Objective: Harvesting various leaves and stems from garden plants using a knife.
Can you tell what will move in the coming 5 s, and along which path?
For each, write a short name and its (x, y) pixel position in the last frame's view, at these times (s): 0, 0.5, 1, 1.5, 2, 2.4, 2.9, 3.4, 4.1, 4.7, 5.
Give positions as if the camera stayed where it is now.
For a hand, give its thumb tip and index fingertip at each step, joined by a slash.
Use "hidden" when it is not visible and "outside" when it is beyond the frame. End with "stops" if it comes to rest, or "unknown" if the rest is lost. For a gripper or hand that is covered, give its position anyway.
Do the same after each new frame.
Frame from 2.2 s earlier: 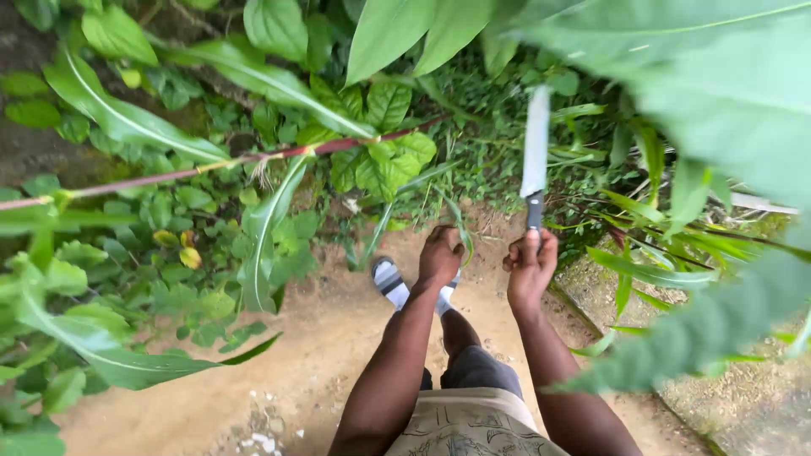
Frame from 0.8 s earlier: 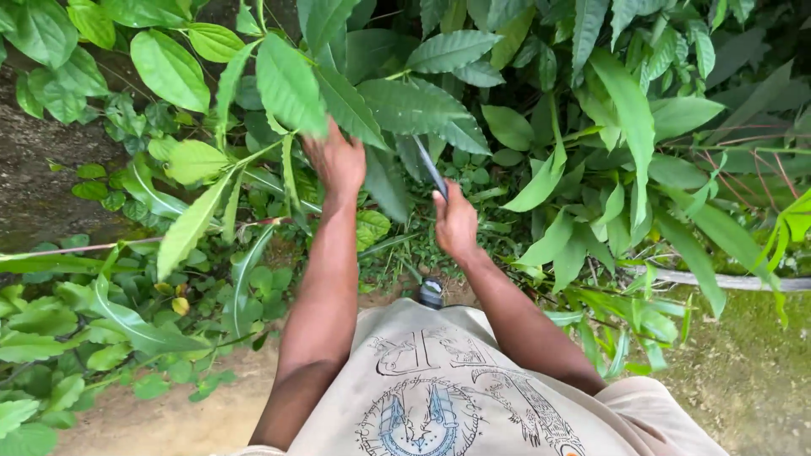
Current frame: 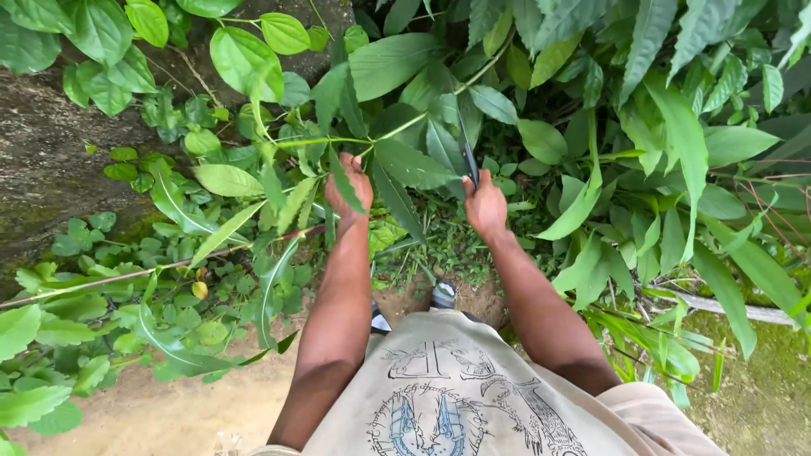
black-handled knife: (466, 146) (517, 85) (462, 111) (459, 111) (488, 101) (480, 111) (523, 77) (484, 195) (488, 150) (514, 112) (539, 74)
small slender leafy branch: (348, 143) (350, 122) (357, 136) (358, 137) (378, 137) (372, 121) (386, 114) (382, 168) (366, 186) stops
left hand: (356, 156)/(350, 160) (343, 140)/(337, 140) (366, 171)/(346, 167) (417, 152)/(398, 131) (426, 146)/(402, 114) (420, 126)/(421, 122) (437, 115)/(440, 109) (441, 197)/(440, 188) (468, 244)/(472, 228) (480, 163)/(478, 159) (493, 94)/(491, 89)
right hand: (465, 177)/(476, 177) (493, 135)/(496, 138) (458, 156)/(468, 155) (462, 153)/(474, 156) (477, 140)/(485, 146) (488, 157)/(499, 158) (508, 132)/(515, 144) (491, 237)/(494, 237) (480, 196)/(483, 210) (515, 168)/(518, 165) (549, 133)/(560, 122)

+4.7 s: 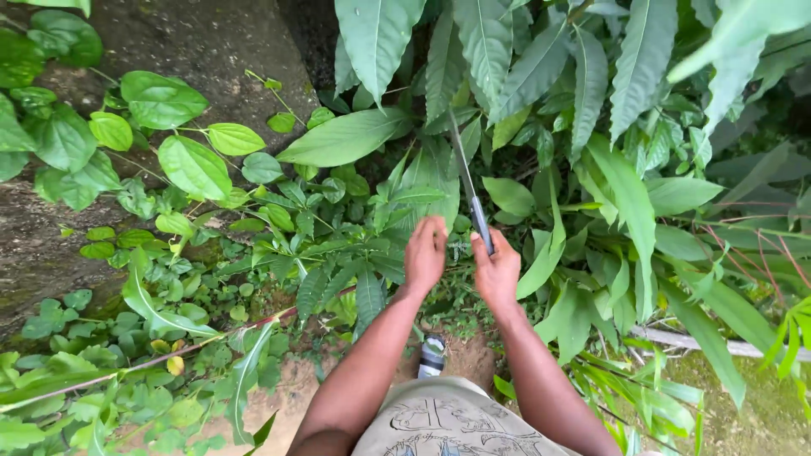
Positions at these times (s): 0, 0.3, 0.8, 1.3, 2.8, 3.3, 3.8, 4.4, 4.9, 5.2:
black-handled knife: (468, 184) (483, 153) (485, 145) (467, 132) (489, 70) (529, 96) (534, 143) (495, 147) (534, 117) (461, 200)
left hand: (443, 230)/(442, 226) (443, 173)/(440, 169) (438, 159)/(423, 146) (413, 153)/(404, 136) (461, 89)/(437, 72) (453, 129)/(440, 118) (460, 179)/(450, 169) (470, 169)/(463, 157) (451, 183)/(446, 173) (439, 190)/(433, 182)
right hand: (474, 235)/(478, 231) (498, 205)/(508, 193) (509, 194)/(518, 180) (487, 184)/(498, 169) (518, 102)/(530, 90) (532, 109)/(543, 100) (535, 164)/(544, 175) (495, 174)/(502, 179) (507, 146)/(518, 134) (463, 209)/(465, 223)

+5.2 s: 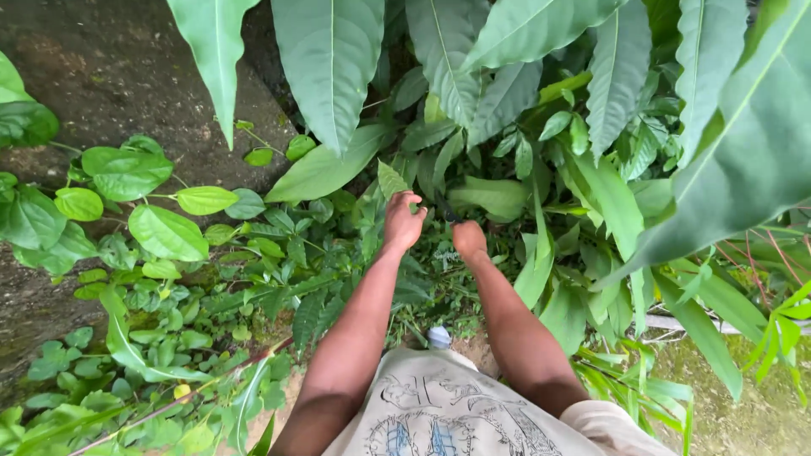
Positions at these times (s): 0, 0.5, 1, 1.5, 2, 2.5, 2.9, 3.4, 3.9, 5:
black-handled knife: (450, 213) (559, 129) (506, 128) (543, 110) (587, 88) (588, 148) (554, 179) (517, 212) (571, 265) hidden
large forked branch with broad wavy leaves: (482, 44) (482, 44) (482, 44) (482, 44) (482, 44) (482, 44) (482, 44) (482, 44) (482, 44) (331, 34)
left hand: (425, 211)/(418, 202) (459, 179)/(454, 173) (463, 167)/(459, 164) (458, 171)/(455, 176) (465, 183)/(463, 181) (467, 192)/(465, 189) (467, 197)/(466, 192) (479, 208)/(476, 201) (533, 312)/(527, 294) (406, 44)/(403, 17)
right hand: (452, 222)/(455, 235) (538, 209)/(541, 203) (502, 173)/(503, 168) (582, 148)/(591, 138) (578, 143)/(593, 131) (581, 166)/(578, 169) (557, 140)/(563, 137) (542, 233)/(547, 234) (592, 289)/(598, 288) (408, 115)/(424, 78)

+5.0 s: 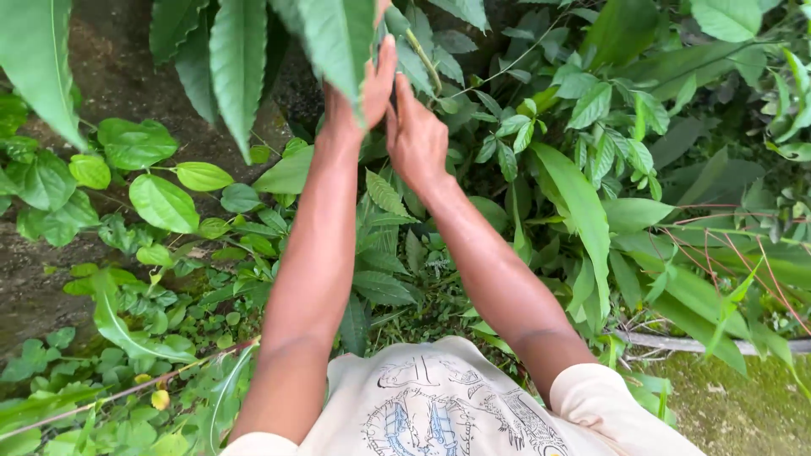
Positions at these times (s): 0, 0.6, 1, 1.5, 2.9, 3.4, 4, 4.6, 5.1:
black-handled knife: hidden (386, 65) (386, 80) (383, 87) (424, 64) (446, 77) outside (442, 135) (451, 143)
large forked branch with broad wavy leaves: (323, 32) outside outside outside outside outside outside outside outside
left hand: (386, 44)/(384, 23) (384, 8)/outside (375, 23)/(363, 0) (372, 23)/outside (404, 16)/outside (393, 23)/outside (390, 24)/outside outside (340, 8)/(328, 4)
right hand: (388, 105)/(401, 73) (388, 104)/(400, 72) (385, 113)/(398, 83) (379, 105)/(390, 78) (427, 107)/(436, 93) (436, 127)/(444, 130) (521, 35)/(509, 53) (437, 170)/(439, 186) (450, 179)/(449, 192)

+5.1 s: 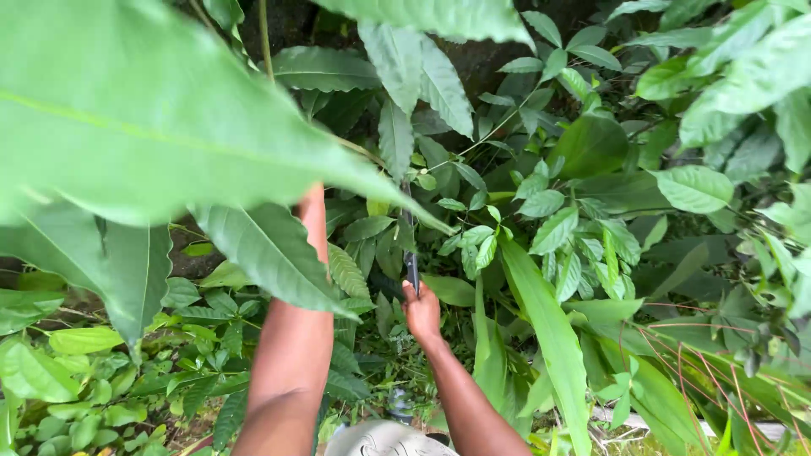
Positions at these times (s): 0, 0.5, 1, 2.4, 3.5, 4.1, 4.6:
black-handled knife: (409, 241) (407, 296) outside outside outside outside outside
large forked branch with broad wavy leaves: (279, 114) (334, 247) (426, 446) outside outside outside outside
left hand: (270, 129)/(259, 120) (350, 252)/(349, 230) outside/(413, 439) outside outside outside/(309, 455) outside/(323, 437)
right hand: (405, 281)/(405, 293) (395, 348)/(395, 366) outside outside outside outside outside

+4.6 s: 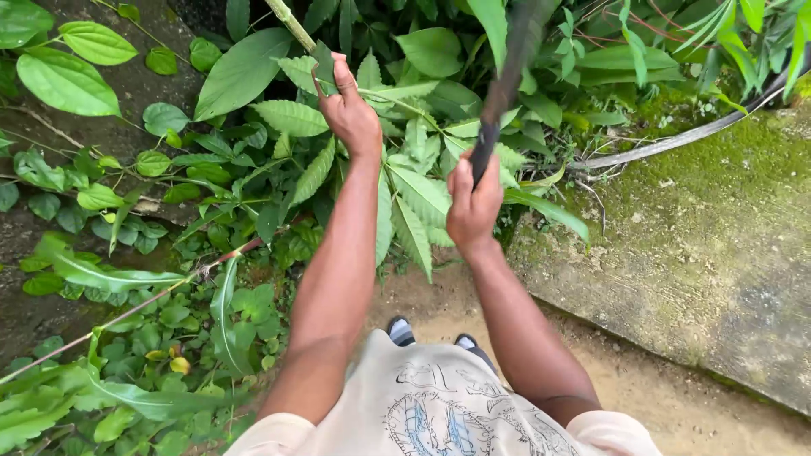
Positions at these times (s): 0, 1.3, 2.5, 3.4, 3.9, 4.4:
black-handled knife: (507, 82) (558, 48) outside outside (483, 112) (531, 51)
large forked branch with broad wavy leaves: (348, 89) outside (382, 16) outside outside outside
left hand: (338, 64)/(344, 59) outside outside outside outside outside
right hand: (456, 162)/(455, 165) (545, 115)/(544, 133) (534, 67)/(525, 77) (520, 75)/(510, 84) (495, 139)/(497, 155) (531, 114)/(522, 127)

